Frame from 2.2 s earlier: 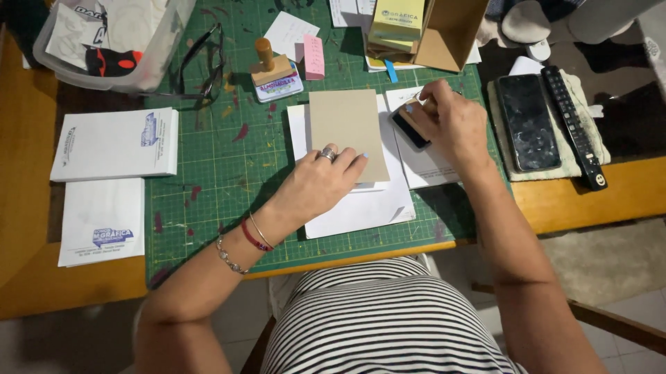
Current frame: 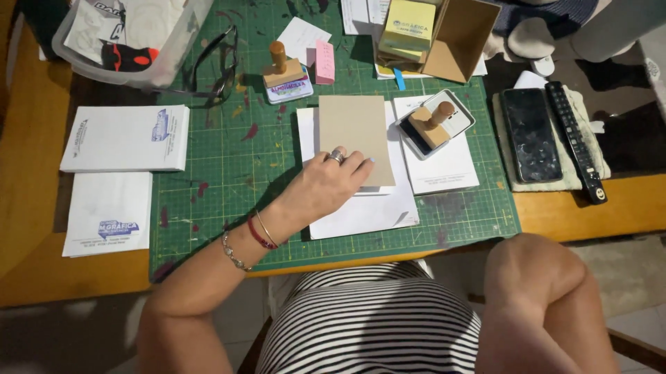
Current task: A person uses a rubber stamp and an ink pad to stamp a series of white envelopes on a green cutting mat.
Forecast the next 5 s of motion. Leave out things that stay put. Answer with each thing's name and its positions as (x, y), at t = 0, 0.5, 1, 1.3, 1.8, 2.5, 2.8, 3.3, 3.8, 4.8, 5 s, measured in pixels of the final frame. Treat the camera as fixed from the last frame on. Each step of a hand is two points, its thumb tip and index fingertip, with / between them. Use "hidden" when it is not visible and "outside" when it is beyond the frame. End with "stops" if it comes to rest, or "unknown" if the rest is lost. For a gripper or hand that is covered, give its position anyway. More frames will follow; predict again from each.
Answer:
wooden-handled rubber stamp: (431, 125) (431, 125) (425, 127) (426, 127) (425, 129) (421, 129) (430, 121) (372, 170) (369, 173) (423, 128) (423, 130)
left hand: (359, 174)/(367, 165) (367, 188)/(368, 162) (362, 177)/(363, 164) (368, 182)/(364, 164) (364, 173)/(371, 158) (345, 152)/(367, 148) (337, 147)/(359, 139) (337, 147)/(362, 139) (339, 151)/(362, 141) (361, 203)/(372, 152) (356, 202)/(373, 152)

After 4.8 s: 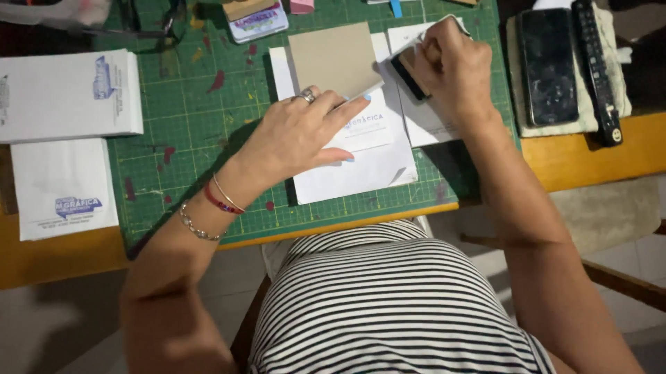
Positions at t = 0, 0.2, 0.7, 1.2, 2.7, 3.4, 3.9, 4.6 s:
wooden-handled rubber stamp: (420, 66) (421, 69) (423, 68) (425, 67) (421, 68) (397, 98) (359, 121) (397, 99)
left hand: (351, 160)/(361, 100) (345, 159)/(362, 101) (339, 134)/(355, 108) (345, 122)/(327, 122) (324, 98)/(331, 105) (315, 94)/(336, 86) (312, 99)/(337, 94) (319, 107)/(346, 98)
right hand: (424, 45)/(434, 47) (421, 45)/(433, 46) (421, 45)/(437, 42) (424, 43)/(440, 40) (413, 50)/(433, 41) (404, 100)/(408, 76) (370, 115)/(367, 107) (398, 94)/(406, 76)

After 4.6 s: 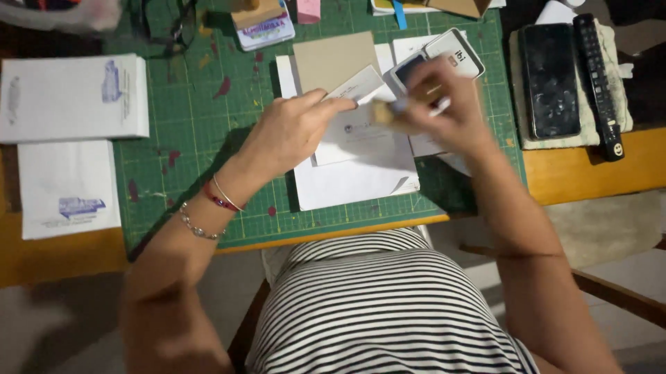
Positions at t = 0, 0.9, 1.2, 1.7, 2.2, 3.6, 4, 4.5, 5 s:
wooden-handled rubber stamp: (404, 106) (427, 77) (425, 74) (426, 75) (426, 77) (425, 76) (429, 68) (368, 128) (360, 129)
left hand: (325, 112)/(353, 103) (326, 117)/(355, 107) (338, 135)/(357, 111) (343, 154)/(356, 116) (343, 163)/(357, 120) (345, 127)/(337, 118) (328, 98)/(343, 72) (321, 98)/(320, 89) (323, 99)/(321, 87)
right hand: (404, 101)/(413, 83) (432, 61)/(441, 55) (427, 58)/(439, 50) (429, 58)/(442, 51) (426, 57)/(441, 51) (429, 59)/(441, 53) (425, 60)/(448, 45) (375, 122)/(380, 113) (361, 122)/(368, 113)

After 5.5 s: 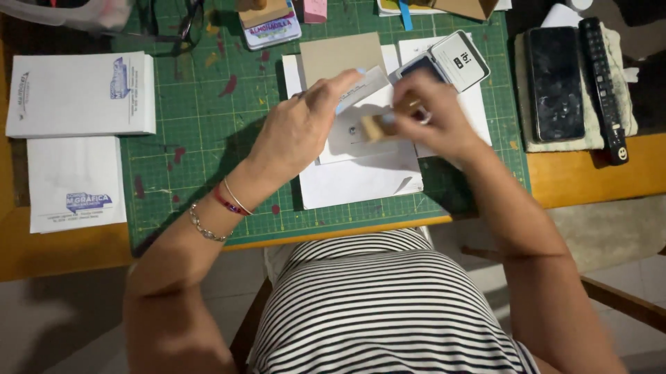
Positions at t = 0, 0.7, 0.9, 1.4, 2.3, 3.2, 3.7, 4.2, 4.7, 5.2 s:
wooden-handled rubber stamp: (387, 122) (431, 79) (429, 78) (433, 75) (430, 76) (444, 85) (454, 80) (435, 77) (436, 68) (369, 125)
left hand: (326, 106)/(350, 79) (333, 113)/(357, 109) (330, 114)/(358, 109) (330, 113)/(358, 108) (331, 115)/(359, 107) (352, 154)/(360, 113) (342, 134)/(354, 120) (352, 129)/(343, 122) (332, 102)/(350, 78) (327, 95)/(337, 77)
right hand: (393, 115)/(397, 101) (432, 63)/(446, 56) (429, 64)/(444, 56) (436, 56)/(452, 52) (433, 60)/(448, 53) (453, 78)/(461, 68) (465, 69)/(474, 59) (434, 56)/(454, 53) (438, 59)/(464, 46) (372, 122)/(379, 111)

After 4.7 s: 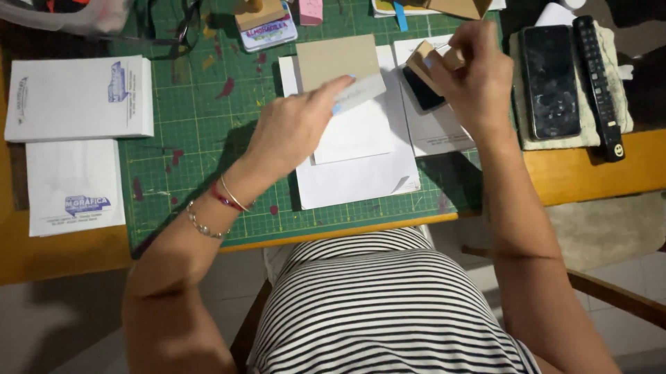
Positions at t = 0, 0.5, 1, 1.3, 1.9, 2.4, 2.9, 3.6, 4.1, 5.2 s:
wooden-handled rubber stamp: (433, 68) (367, 125) (361, 128) (369, 125) (433, 76) (428, 78) (430, 75) (382, 128) (362, 130) (430, 75)
left hand: (329, 102)/(347, 79) (324, 96)/(334, 78) (326, 97)/(336, 79) (322, 101)/(340, 67) (334, 115)/(361, 106) (347, 162)/(364, 111) (335, 127)/(361, 111) (330, 102)/(341, 84) (331, 100)/(341, 80) (331, 117)/(360, 109)
right hand: (435, 58)/(460, 46) (370, 123)/(376, 111) (358, 125)/(367, 116) (367, 123)/(375, 104) (437, 54)/(447, 56) (439, 52)/(448, 55) (439, 52)/(449, 51) (386, 125)/(388, 116) (362, 127)/(369, 119) (434, 55)/(446, 57)

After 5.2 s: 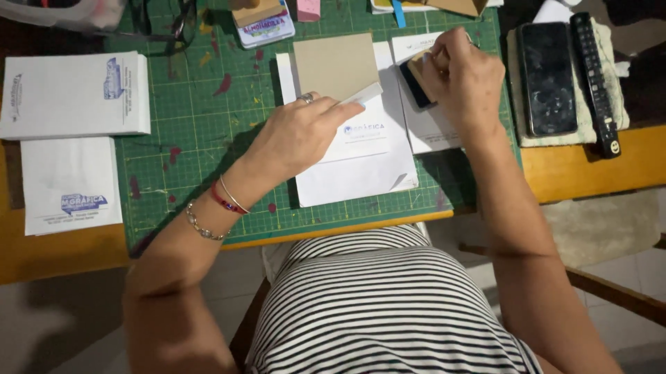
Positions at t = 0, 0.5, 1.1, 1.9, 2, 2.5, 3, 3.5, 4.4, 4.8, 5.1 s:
wooden-handled rubber stamp: (429, 74) (427, 76) (427, 77) (430, 75) (429, 77) (429, 71) (366, 127) (362, 124) (427, 75) stops
left hand: (330, 116)/(358, 107) (344, 161)/(361, 113) (340, 124)/(338, 131) (344, 120)/(337, 121) (336, 119)/(338, 118) (329, 105)/(332, 87) (316, 103)/(347, 94) (320, 105)/(346, 99) (316, 110)/(350, 103) (348, 158)/(354, 115) (346, 162)/(352, 119)
right hand: (432, 54)/(445, 55) (435, 53)/(445, 52) (435, 58)/(446, 53) (433, 54)/(448, 51) (432, 54)/(445, 53) (426, 63)/(449, 51) (368, 125)/(375, 116) (361, 128)/(362, 113) (433, 52)/(445, 52) stops

